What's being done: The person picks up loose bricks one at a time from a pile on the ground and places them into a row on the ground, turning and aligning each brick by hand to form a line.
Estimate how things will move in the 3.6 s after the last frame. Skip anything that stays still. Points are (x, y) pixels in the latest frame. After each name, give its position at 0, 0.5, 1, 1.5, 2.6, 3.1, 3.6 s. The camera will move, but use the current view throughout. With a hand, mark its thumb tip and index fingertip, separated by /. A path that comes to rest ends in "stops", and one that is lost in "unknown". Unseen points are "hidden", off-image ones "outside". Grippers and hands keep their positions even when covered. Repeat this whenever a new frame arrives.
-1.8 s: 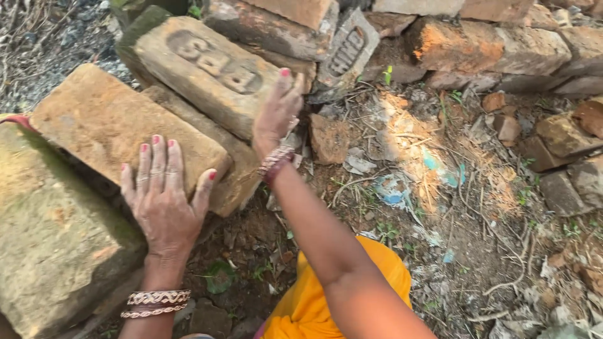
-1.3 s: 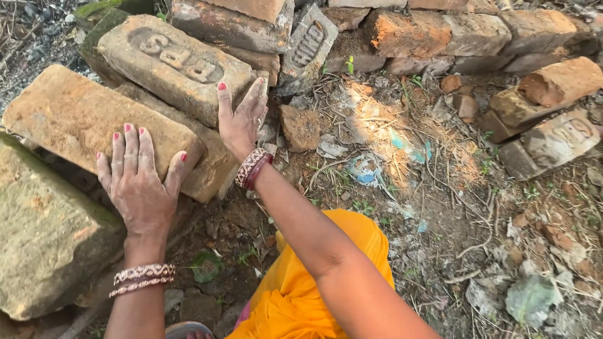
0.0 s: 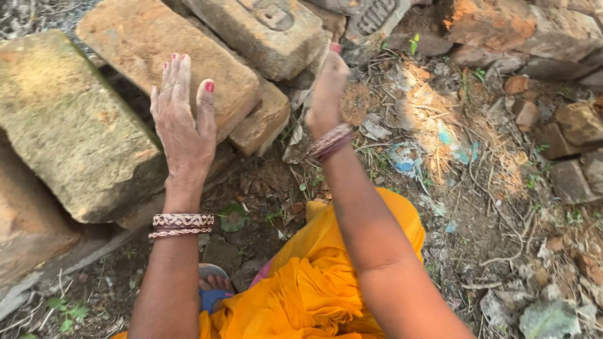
brick stamped PPS: (259, 21) (229, 22) outside (225, 15) (168, 8) (199, 15) (220, 15)
left hand: (213, 85)/(187, 58) (259, 96)/(216, 47) (269, 104)/(214, 40) (271, 100)/(212, 40) (264, 100)/(202, 31) (257, 103)/(190, 40) (258, 98)/(202, 41)
right hand: (327, 48)/(320, 59) (295, 14)/(296, 25) outside (296, 0)/(302, 30) outside (197, 39)/outside (269, 17)/(283, 11)

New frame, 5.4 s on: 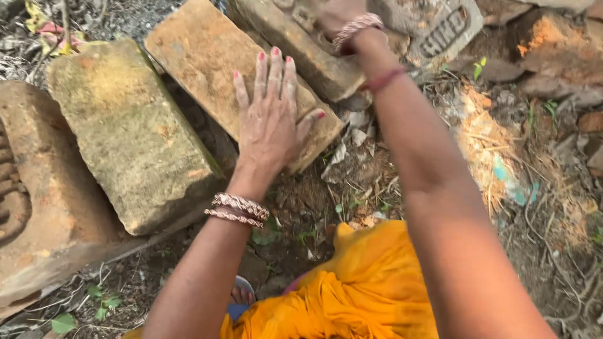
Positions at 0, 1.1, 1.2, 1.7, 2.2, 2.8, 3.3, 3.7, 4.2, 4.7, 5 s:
small orange brick fragment: hidden (431, 89) (444, 47) (301, 18) (307, 25) stops
mossy yellow-green brick: (130, 134) (130, 134) (130, 134) (130, 134) (130, 134) (130, 134) (130, 134) (123, 143) (127, 151) (49, 191) (49, 191)
left hand: (325, 111)/(286, 57) (325, 113)/(287, 60) (328, 113)/(288, 60) (325, 96)/(276, 48) (304, 92)/(266, 52) (165, 108)/(118, 82) (117, 123)/(67, 115) (80, 124)/(79, 127) (122, 132)/(63, 127) (134, 145)/(80, 157) (134, 139)/(83, 153)
right hand: (320, 5)/(328, 14) (416, 93)/(448, 68) (421, 65)/(463, 15) (303, 21)/outside (293, 44)/(329, 6) (166, 203)/(182, 140) (173, 201)/(203, 143) (159, 167)/(194, 129) (185, 153)/(203, 132) (87, 231)/(89, 180) (106, 185)/(105, 134)

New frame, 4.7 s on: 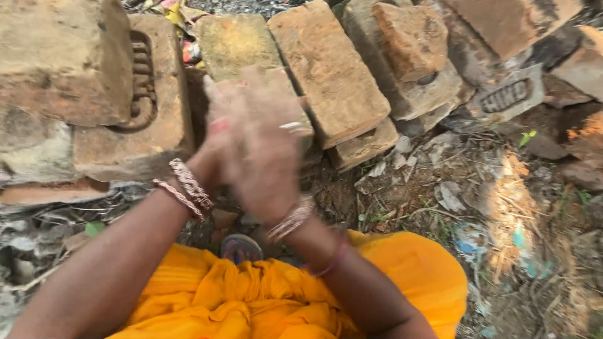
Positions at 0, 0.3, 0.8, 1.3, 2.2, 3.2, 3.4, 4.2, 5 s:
thick tan half brick: (61, 55) (61, 55) (61, 55) (57, 65) (280, 54) (299, 72) stops
tan brick stamped HIND: (139, 99) (139, 99) (139, 99) (139, 99) (139, 99) (139, 99) (166, 93) (181, 99) (180, 95)
pale grey-beige brick: (33, 141) (33, 141) (33, 141) (33, 141) (33, 141) (33, 141) (33, 141) (33, 141) (64, 94)
left hand: (256, 95)/(207, 95) (255, 91)/(207, 93) (43, 18)/outside (16, 36)/(25, 39) (287, 64)/(245, 33) (132, 62)/(102, 41) (133, 61)/(114, 46) (125, 51)/(96, 38) (26, 80)/(21, 91)
right hand: (225, 137)/(238, 103) (254, 108)/(266, 73) (235, 97)/(250, 76) (95, 62)/(157, 57) (292, 48)/(313, 28) (161, 189)/(124, 170) (155, 180)/(111, 156) (192, 183)/(170, 141) (152, 188)/(162, 116)

